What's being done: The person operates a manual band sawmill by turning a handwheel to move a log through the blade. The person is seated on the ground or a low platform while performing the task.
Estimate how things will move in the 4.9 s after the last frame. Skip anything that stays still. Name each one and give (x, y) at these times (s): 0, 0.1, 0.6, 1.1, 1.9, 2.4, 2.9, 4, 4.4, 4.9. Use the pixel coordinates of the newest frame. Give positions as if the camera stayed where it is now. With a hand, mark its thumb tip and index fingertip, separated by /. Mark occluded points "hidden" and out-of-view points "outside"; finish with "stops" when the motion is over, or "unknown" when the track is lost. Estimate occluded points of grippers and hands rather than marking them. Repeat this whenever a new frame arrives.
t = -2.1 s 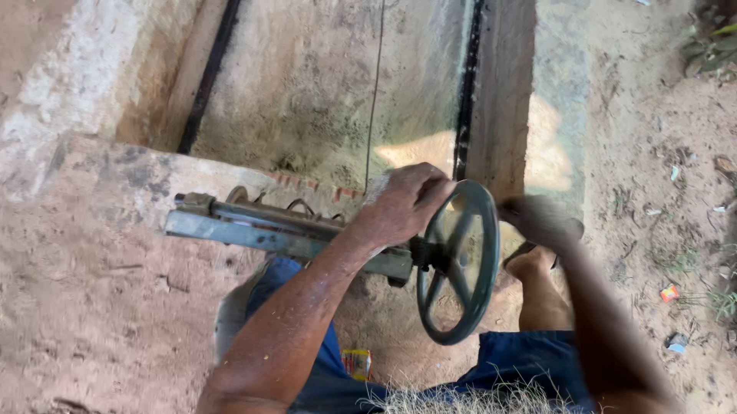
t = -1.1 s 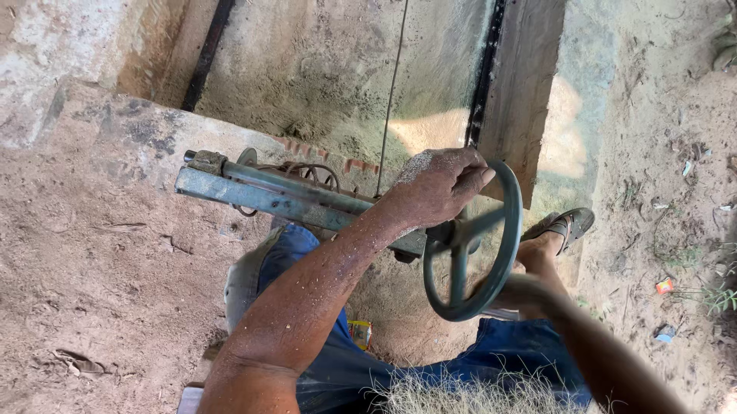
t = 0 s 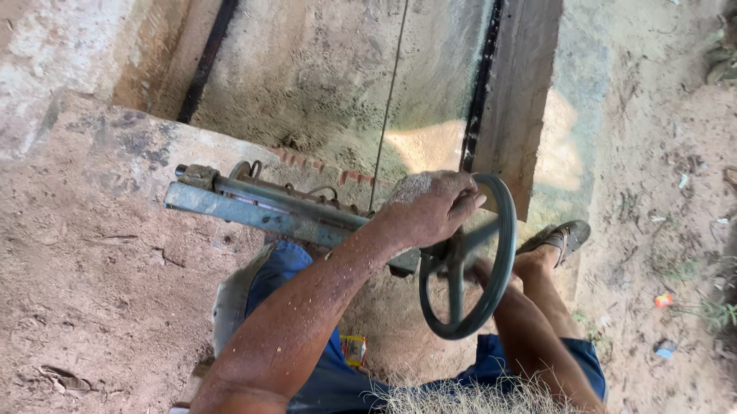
left hand: (480, 204)/(469, 202) (480, 202)/(470, 201) (493, 200)/(481, 197) (504, 195)/(492, 195) (499, 201)/(485, 201) (499, 201)/(482, 199) (487, 195)/(472, 197) (479, 206)/(473, 200) (484, 215)/(468, 204) (471, 212)/(460, 214)
right hand: (469, 255)/(466, 248) (467, 234)/(465, 226) (510, 202)/(515, 193) (524, 239)/(528, 233) (482, 310)/(485, 299) (466, 317)/(474, 308) (446, 270)/(451, 265) (490, 198)/(502, 187) (509, 259)/(512, 249) (435, 313)/(439, 308)

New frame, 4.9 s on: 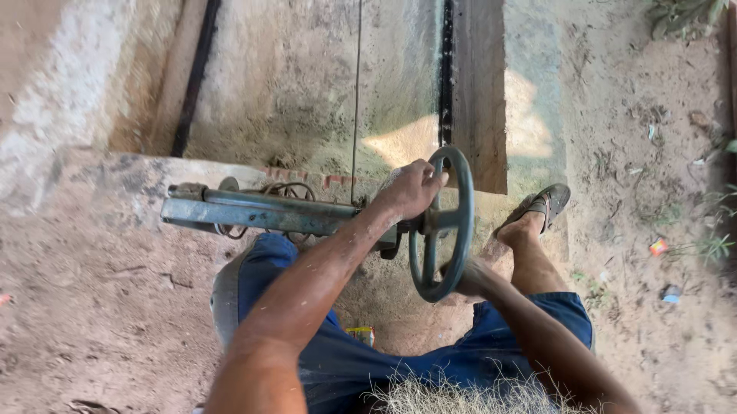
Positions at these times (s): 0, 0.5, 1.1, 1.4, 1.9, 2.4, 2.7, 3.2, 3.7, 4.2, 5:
blue metal handwheel with crank handle: (441, 223) (417, 218) (425, 205) (425, 207) (416, 205) (414, 204) (423, 205) (414, 198) (409, 200) (416, 198) (418, 203)
left hand: (442, 176)/(436, 182) (433, 242)/(426, 241) (394, 249)/(388, 248) (401, 215)/(404, 216) (448, 143)/(425, 144) (442, 175)/(424, 163) (448, 205)/(429, 173) (421, 259)/(411, 235) (408, 175)/(403, 182) (427, 244)/(408, 215) (401, 207)/(398, 198)
right hand: (436, 282)/(440, 278) (451, 159)/(446, 163) (429, 188)/(433, 180) (420, 224)/(426, 220) (387, 272)/(392, 270) (437, 221)/(434, 216) (458, 181)/(454, 167) (413, 195)/(425, 173) (398, 281)/(390, 259) (441, 179)/(437, 180) (412, 224)/(412, 219)

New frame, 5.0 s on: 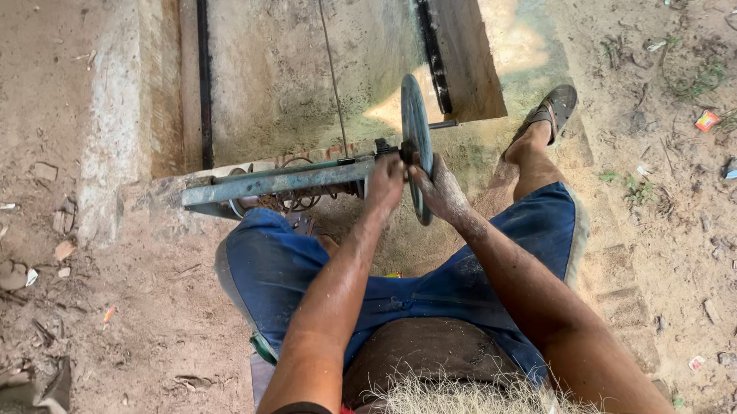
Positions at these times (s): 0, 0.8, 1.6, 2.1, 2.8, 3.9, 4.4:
left hand: (403, 157)/(402, 152) (432, 116)/(418, 117) (441, 166)/(419, 138) (442, 201)/(419, 174) (410, 124)/(406, 128) (438, 178)/(431, 163) (425, 200)/(429, 179)
right hand: (415, 169)/(418, 166) (414, 207)/(418, 202) (432, 122)/(444, 102) (406, 126)/(410, 119) (419, 207)/(428, 187) (441, 125)/(448, 121) (410, 125)/(412, 130)

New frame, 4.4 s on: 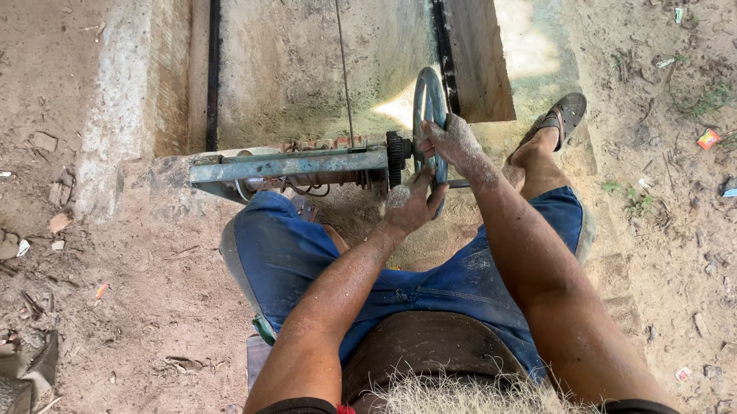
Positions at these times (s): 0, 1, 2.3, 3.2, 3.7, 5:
blue metal handwheel with crank handle: (430, 141) (451, 145) (450, 134) (444, 142) (439, 137) (431, 141)
left hand: (433, 199)/(438, 178) (457, 120)/(455, 123) (472, 202)/(473, 185) (433, 206)/(437, 187) (454, 85)/(444, 92) (456, 158)/(443, 150)
right hand: (424, 123)/(425, 128) (439, 221)/(443, 208) (452, 94)/(463, 96) (445, 143)/(449, 146) (436, 187)/(447, 178) (464, 125)/(462, 118)

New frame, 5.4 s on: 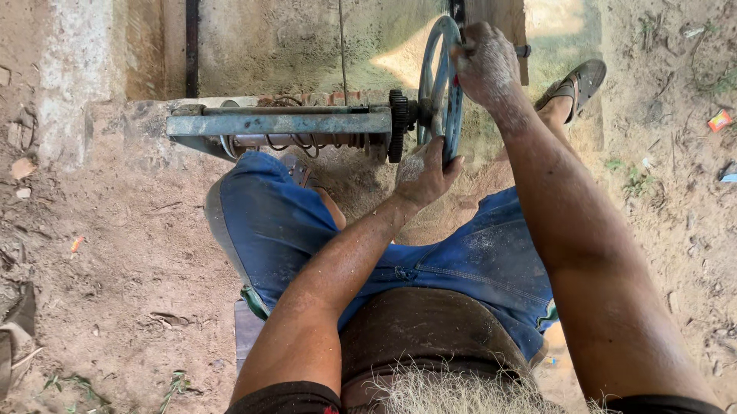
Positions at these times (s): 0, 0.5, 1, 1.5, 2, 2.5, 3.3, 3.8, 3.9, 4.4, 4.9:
left hand: (436, 167)/(459, 153) (457, 170)/(453, 172) (414, 122)/(423, 139) (449, 40)/(439, 59) (462, 108)/(451, 94) (452, 167)/(446, 139) (426, 179)/(431, 171) (417, 82)/(419, 84) (423, 61)/(420, 65) (450, 59)/(439, 66) (456, 126)/(446, 113)
right hand: (458, 50)/(468, 36) (446, 62)/(468, 64) (436, 113)/(469, 85) (431, 166)/(460, 115) (450, 203)/(447, 157) (465, 71)/(463, 74) (438, 105)/(448, 104) (422, 156)/(432, 147) (420, 163)/(431, 154) (413, 185)/(423, 181) (456, 119)/(456, 118)

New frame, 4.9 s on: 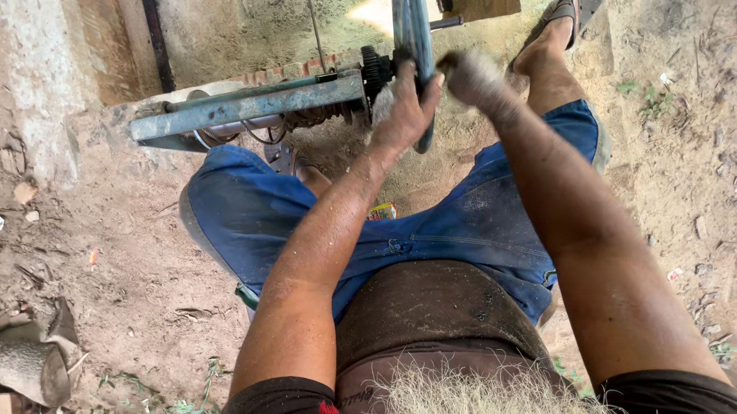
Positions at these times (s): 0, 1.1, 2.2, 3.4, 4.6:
blue metal handwheel with crank handle: (413, 60) (422, 58) (419, 38) (477, 23) (427, 46)
left hand: (441, 83)/(429, 68) (424, 144)/(415, 132) outside/(402, 2) (487, 58)/(483, 38) (435, 138)/(429, 127)
right hand: (444, 72)/(444, 70) (421, 19)/(425, 17) (413, 124)/(425, 103) (524, 59)/(522, 52) (428, 51)/(428, 47)

